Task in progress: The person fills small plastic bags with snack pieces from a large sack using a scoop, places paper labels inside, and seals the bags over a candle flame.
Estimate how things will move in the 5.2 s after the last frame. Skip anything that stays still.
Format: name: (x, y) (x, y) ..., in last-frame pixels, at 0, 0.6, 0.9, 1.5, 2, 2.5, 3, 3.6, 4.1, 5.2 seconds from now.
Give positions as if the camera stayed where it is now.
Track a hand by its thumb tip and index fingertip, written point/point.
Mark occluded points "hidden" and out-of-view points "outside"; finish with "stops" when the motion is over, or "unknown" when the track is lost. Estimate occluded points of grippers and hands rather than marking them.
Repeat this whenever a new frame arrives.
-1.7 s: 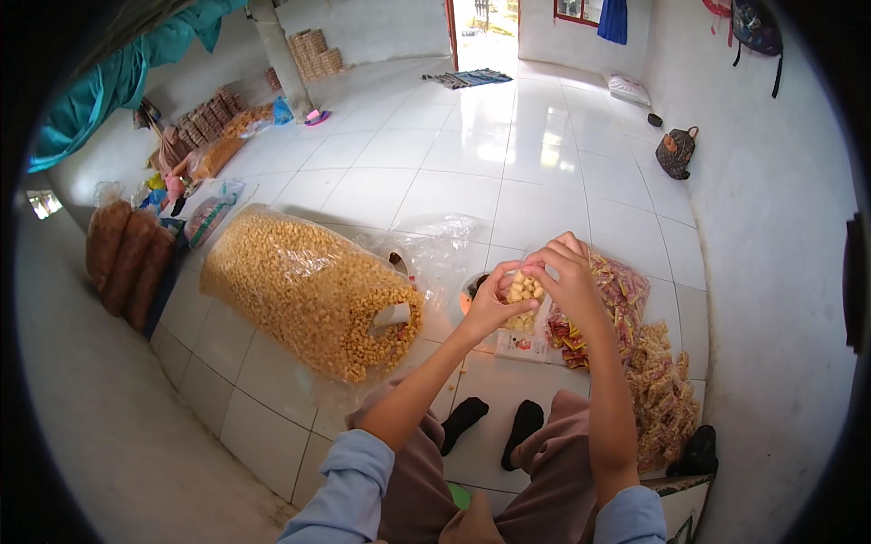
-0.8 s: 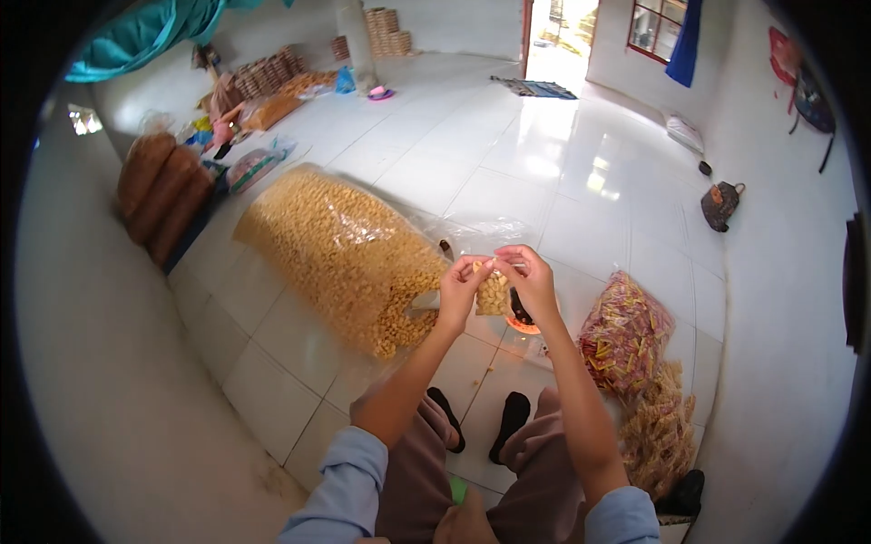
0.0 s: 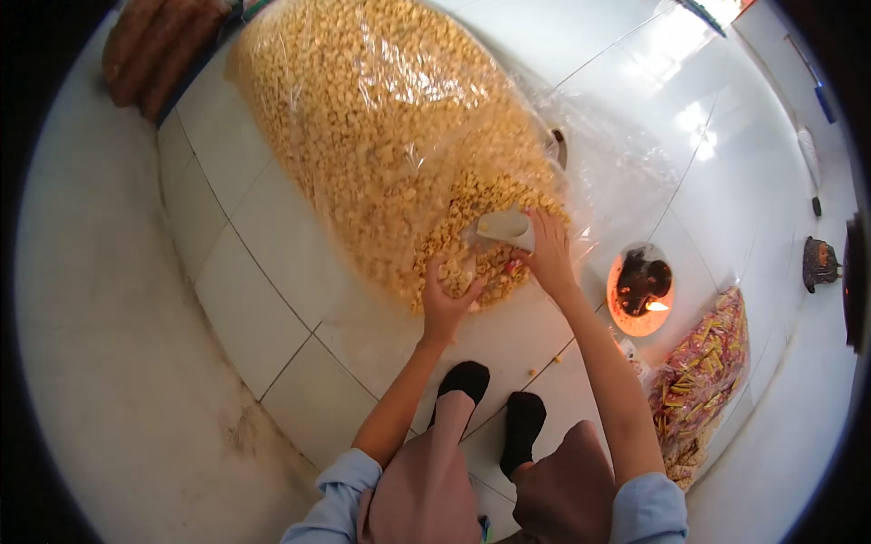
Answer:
small clear plastic snack bag: (456, 276) (441, 279) (471, 262) (471, 255) (490, 253) (542, 278) (508, 282) (495, 296) (490, 280) (733, 497)
white plastic scoop: (505, 228) (493, 248) (532, 213) (522, 228) (500, 235) stops
left hand: (481, 280)/(456, 259) (463, 286)/(439, 261) (488, 274)/(467, 246) (492, 265)/(470, 236) (515, 271)/(488, 229) (530, 210)/(535, 205) (499, 239)/(500, 243) (491, 251)/(482, 255) (475, 246)/(473, 249) (787, 454)/(776, 453)
right hand: (519, 252)/(532, 213) (511, 264)/(501, 232) (559, 233)/(552, 191) (540, 248)/(542, 211) (504, 246)/(505, 232) (580, 214)/(574, 203) (519, 245)/(516, 243) (498, 258)/(496, 265) (503, 246)/(494, 246) (798, 468)/(804, 450)

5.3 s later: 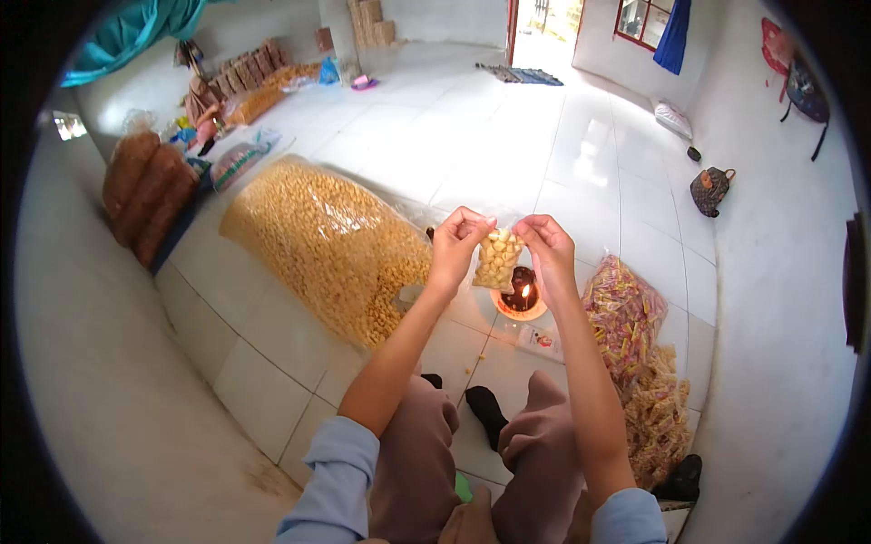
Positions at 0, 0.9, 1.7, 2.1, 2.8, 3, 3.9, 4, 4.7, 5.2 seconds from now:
left hand: (493, 222)/(489, 228) (482, 240)/(478, 246) (487, 233)/(489, 230) (485, 232)/(484, 230) (491, 235)/(488, 232) (485, 228)/(485, 227) (486, 227)/(470, 230) (488, 228)/(472, 227) (487, 232)/(487, 225) (491, 233)/(489, 225)
right hand: (521, 225)/(521, 222) (479, 262)/(491, 243) (513, 241)/(513, 241) (510, 241)/(511, 241) (517, 240)/(519, 238) (519, 240)/(519, 237) (535, 233)/(539, 230) (538, 233)/(540, 230) (534, 236)/(533, 232) (529, 246)/(530, 242)

